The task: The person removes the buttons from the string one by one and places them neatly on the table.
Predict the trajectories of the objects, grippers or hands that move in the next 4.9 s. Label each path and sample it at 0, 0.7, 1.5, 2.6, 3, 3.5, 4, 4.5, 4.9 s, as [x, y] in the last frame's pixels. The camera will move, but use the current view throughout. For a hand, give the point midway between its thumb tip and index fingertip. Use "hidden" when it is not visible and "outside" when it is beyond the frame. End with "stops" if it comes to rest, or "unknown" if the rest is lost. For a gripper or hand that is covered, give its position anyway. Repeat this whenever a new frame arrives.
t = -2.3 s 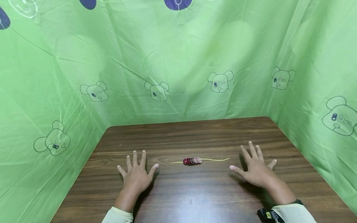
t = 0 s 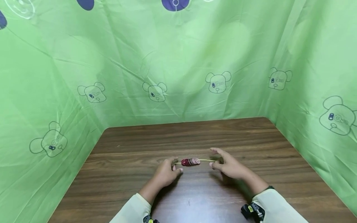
dark red button: [184, 163] [184, 163] [184, 163] [184, 162] [185, 160] [187, 159] [188, 159] [191, 160] [192, 161]
left hand: [179, 164] [180, 164] [180, 165] [178, 164] [179, 161] [182, 161] [184, 161] [187, 162] [189, 164]
right hand: [210, 157] [201, 160] [201, 162] [201, 161] [202, 157] [201, 157] [196, 160] [192, 163] [191, 164]

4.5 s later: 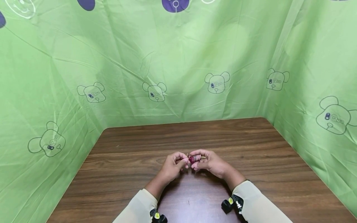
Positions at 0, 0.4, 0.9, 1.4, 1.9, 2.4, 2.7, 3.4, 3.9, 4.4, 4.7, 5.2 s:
yellow string with buttons: [195, 159] [196, 159] [197, 159] [200, 157] [201, 157] [202, 156] [203, 155] [201, 156] [203, 159] [202, 165] stops
dark red button: [190, 159] [192, 160] [192, 161] [196, 158] [196, 158] [197, 156] [198, 156] [196, 156] [197, 160] [197, 165] [196, 166] [196, 169]
left hand: [186, 162] [188, 164] [189, 164] [186, 161] [184, 160] [183, 161] [182, 161] [185, 161] [188, 162] [191, 167] [191, 169] [192, 172]
right hand: [191, 163] [190, 164] [191, 164] [193, 161] [194, 161] [196, 159] [197, 159] [195, 158] [197, 162] [196, 168] [195, 171] [195, 172]

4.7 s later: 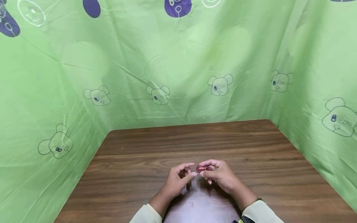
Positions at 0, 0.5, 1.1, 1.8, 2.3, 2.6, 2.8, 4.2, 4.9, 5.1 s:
dark red button: [200, 168] [199, 171] [197, 171] [196, 171] [195, 172] [195, 171] [194, 171] [185, 162] [181, 157] [180, 156]
left hand: [194, 171] [196, 174] [195, 174] [196, 175] [196, 175] [195, 174] [195, 174] [184, 165] [180, 160] [179, 158]

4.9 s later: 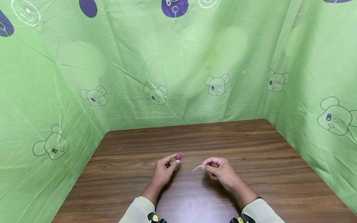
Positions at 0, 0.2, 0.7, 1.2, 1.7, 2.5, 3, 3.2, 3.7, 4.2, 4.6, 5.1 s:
dark red button: [178, 157] [177, 156] [174, 153] [173, 154] [172, 157] stops
left hand: [178, 160] [177, 159] [174, 155] [172, 155] [172, 157] [172, 159] [172, 159] [172, 160] [172, 158] [179, 158] [188, 164] [192, 168]

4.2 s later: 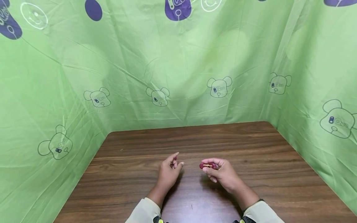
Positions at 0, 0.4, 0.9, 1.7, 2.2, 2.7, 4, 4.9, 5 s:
yellow string with buttons: [211, 166] [211, 166] [211, 166] [212, 167] [212, 167] [212, 166] [219, 163] stops
dark red button: [202, 166] [202, 166] [201, 166] [198, 169] [198, 168] [197, 168] [190, 162] [185, 157] [185, 157]
left hand: [181, 159] [190, 165] [194, 169] [197, 172] [197, 171] [197, 172] [189, 164] [184, 159] [185, 158]
right hand: [202, 168] [203, 167] [203, 168] [201, 171] [201, 171] [202, 171] [210, 167] stops

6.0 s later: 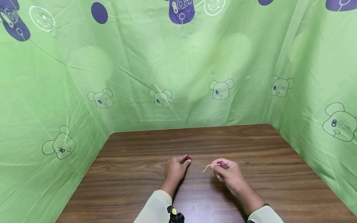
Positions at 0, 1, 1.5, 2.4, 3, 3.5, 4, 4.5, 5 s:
yellow string with buttons: [221, 165] [220, 165] [219, 167] [214, 170] [216, 168] [214, 167] [214, 166] [213, 168] [212, 169]
left hand: [188, 159] [189, 160] [188, 160] [188, 160] [188, 160] [188, 157] [196, 161] [202, 170] [204, 172]

